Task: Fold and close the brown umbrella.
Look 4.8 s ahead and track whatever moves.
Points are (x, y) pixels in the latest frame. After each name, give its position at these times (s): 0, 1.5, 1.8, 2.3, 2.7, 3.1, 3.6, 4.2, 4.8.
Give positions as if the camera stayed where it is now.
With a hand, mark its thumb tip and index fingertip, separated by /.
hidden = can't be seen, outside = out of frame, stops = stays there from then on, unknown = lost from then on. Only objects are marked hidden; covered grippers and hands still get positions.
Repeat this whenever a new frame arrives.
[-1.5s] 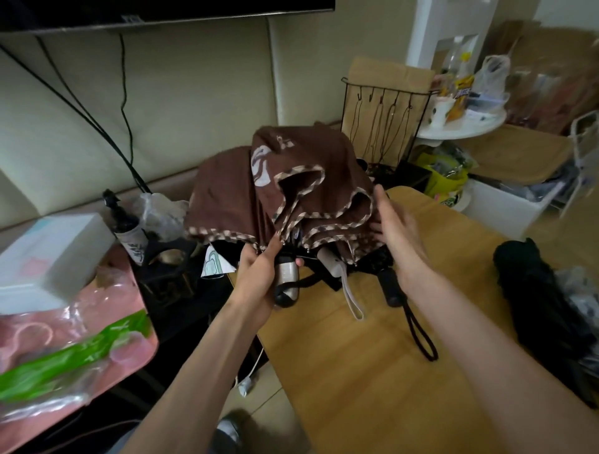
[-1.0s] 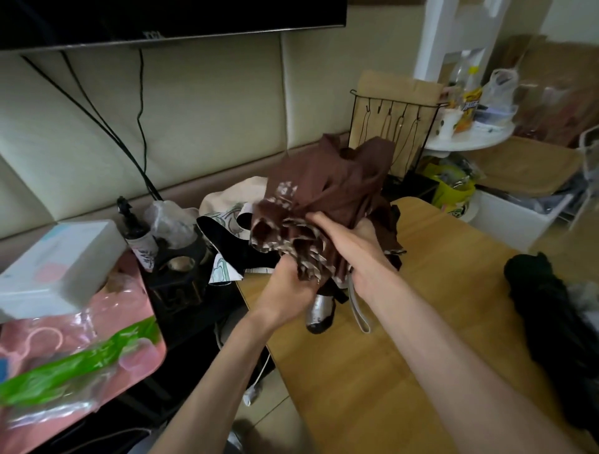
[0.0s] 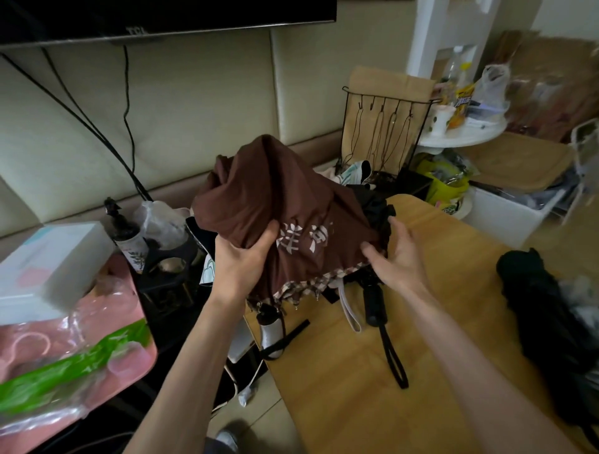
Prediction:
brown folding umbrella: (281, 223) (273, 218) (282, 228) (305, 199) (273, 201) (292, 196) (300, 220) (296, 214) (288, 215)
left hand: (279, 224)/(259, 216) (279, 220)/(255, 206) (281, 218)/(286, 219) (319, 254)/(294, 232) (274, 232)/(288, 256) (290, 229)/(285, 247) (335, 266)/(303, 262) (357, 293)/(308, 263) (327, 265)/(307, 266)
right hand: (363, 245)/(379, 224) (296, 229)/(312, 211) (281, 254)/(288, 235) (299, 217)/(313, 198) (330, 228)/(329, 198) (373, 203)/(370, 215) (248, 191)/(242, 188) (267, 242)/(262, 231) (299, 165)/(292, 148)

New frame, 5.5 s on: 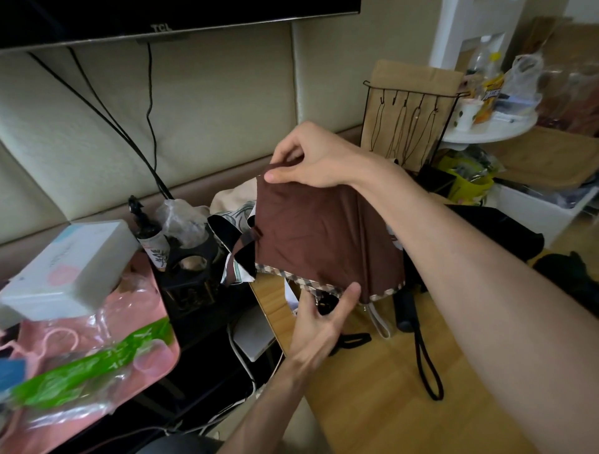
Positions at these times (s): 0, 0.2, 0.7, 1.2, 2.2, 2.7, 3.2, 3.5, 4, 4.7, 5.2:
brown folding umbrella: (323, 234) (321, 233) (295, 199) (315, 192) (281, 211) (281, 214) (301, 211) (299, 216) (302, 215) (319, 238) (323, 234)
left hand: (360, 293)/(340, 284) (337, 269)/(344, 292) (298, 249)/(332, 291) (333, 264)/(277, 254) (323, 269)/(316, 268) (300, 275)/(289, 276) (321, 278)/(297, 257) (318, 276)/(293, 260) (325, 276)/(304, 267) (331, 261)/(320, 248) (333, 268)/(279, 244)
right hand: (266, 176)/(271, 176) (254, 161)/(266, 160) (298, 207)/(347, 191) (305, 224)/(318, 207) (310, 237)/(313, 212) (344, 195)/(346, 180) (371, 144)/(365, 158) (368, 196)/(370, 176) (375, 179)/(364, 177) (310, 169)/(303, 156) (316, 165)/(319, 157)

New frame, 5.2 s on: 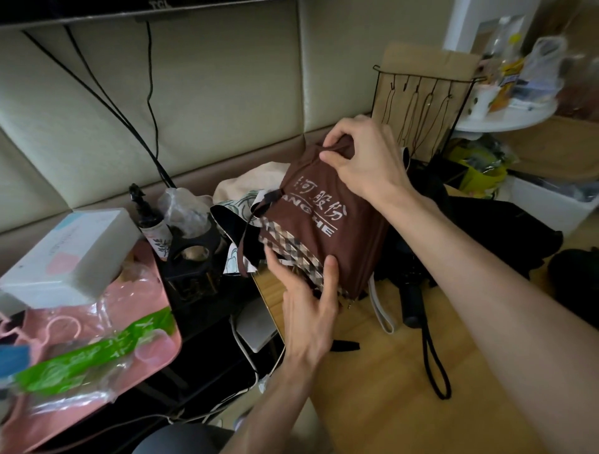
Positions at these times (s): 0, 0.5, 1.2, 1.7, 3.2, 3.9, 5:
brown folding umbrella: (328, 225) (329, 214) (377, 200) (366, 201) (341, 194) (346, 209) (332, 193)
left hand: (337, 260)/(282, 235) (308, 243)/(303, 220) (335, 230)/(309, 192) (343, 234)/(305, 195) (320, 230)/(283, 195) (371, 255)/(327, 216) (311, 233)/(292, 200)
right hand: (321, 152)/(325, 143) (366, 148)/(364, 126) (512, 162)/(495, 165) (464, 196)/(447, 187) (432, 180)/(425, 186) (355, 145)/(344, 148) (367, 141)/(378, 123)

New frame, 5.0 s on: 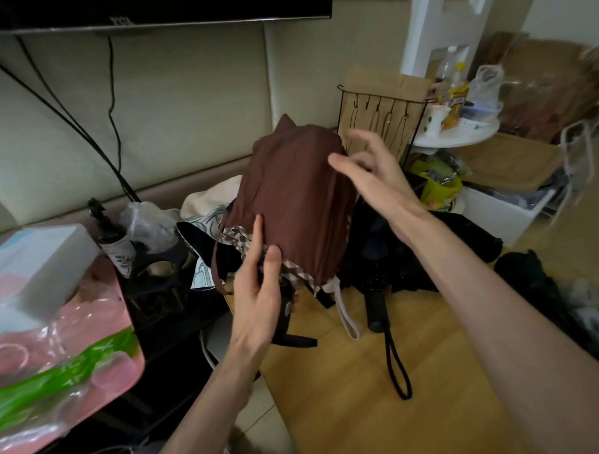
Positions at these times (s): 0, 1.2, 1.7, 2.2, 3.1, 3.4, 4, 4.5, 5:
brown folding umbrella: (295, 206) (311, 205) (318, 211) (319, 213) (320, 219) (315, 220) (315, 217) (306, 213) (315, 222)
left hand: (275, 244)/(257, 213) (281, 236)/(255, 202) (291, 245)/(268, 207) (341, 293)/(295, 216) (323, 262)/(313, 239) (319, 259)/(306, 234) (319, 261)/(312, 246) (309, 257)/(298, 239) (320, 266)/(309, 240)
right hand: (326, 157)/(337, 140) (394, 217)/(383, 210) (399, 218)/(391, 222) (375, 182)/(382, 144) (321, 156)/(328, 160) (325, 143)/(344, 150) (315, 148)/(326, 151) (325, 148)/(329, 138) (317, 163)/(339, 173)

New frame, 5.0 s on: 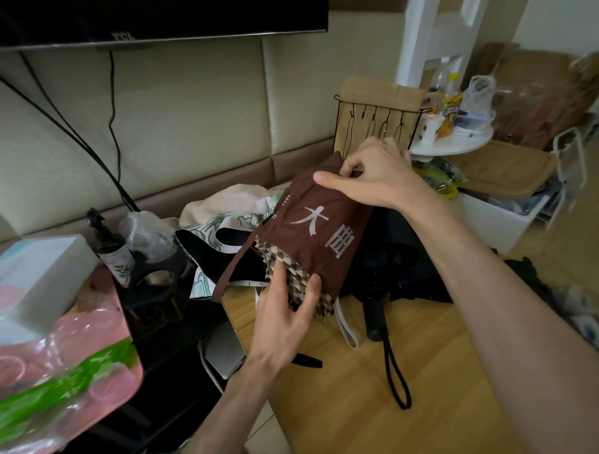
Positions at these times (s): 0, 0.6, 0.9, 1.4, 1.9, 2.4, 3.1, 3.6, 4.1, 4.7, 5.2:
brown folding umbrella: (314, 232) (310, 228) (305, 232) (303, 215) (314, 207) (325, 220) (329, 228) (315, 225) (299, 215) (318, 224) (318, 228)
right hand: (315, 174)/(337, 184) (311, 167)/(325, 167) (314, 179)/(323, 177) (316, 208)/(319, 212) (307, 214)/(323, 191) (309, 207)/(323, 193) (387, 252)/(386, 241) (416, 215)/(411, 201) (388, 233)/(380, 229) (379, 223)/(371, 223) (396, 203)/(387, 192)

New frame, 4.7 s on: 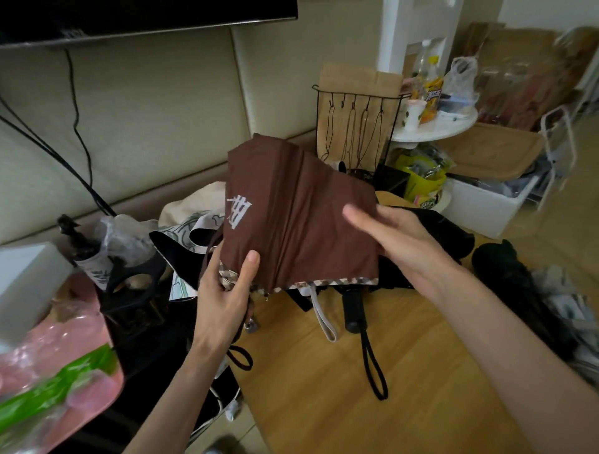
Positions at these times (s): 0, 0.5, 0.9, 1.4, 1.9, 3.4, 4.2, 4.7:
brown folding umbrella: (285, 217) (285, 222) (280, 241) (289, 232) (286, 222) (288, 229) (293, 226) (288, 216)
left hand: (252, 254)/(243, 231) (264, 259)/(235, 231) (292, 281)/(284, 257) (288, 275)/(246, 235) (267, 262)/(258, 230) (237, 250)/(244, 281) (247, 251)/(253, 269) (238, 243)/(253, 272)
right hand: (345, 213)/(342, 214) (362, 192)/(354, 181) (275, 183)/(271, 169) (295, 173)/(307, 153) (314, 161)/(315, 156) (355, 227)/(360, 231) (366, 228)/(354, 225) (372, 227)/(378, 206)

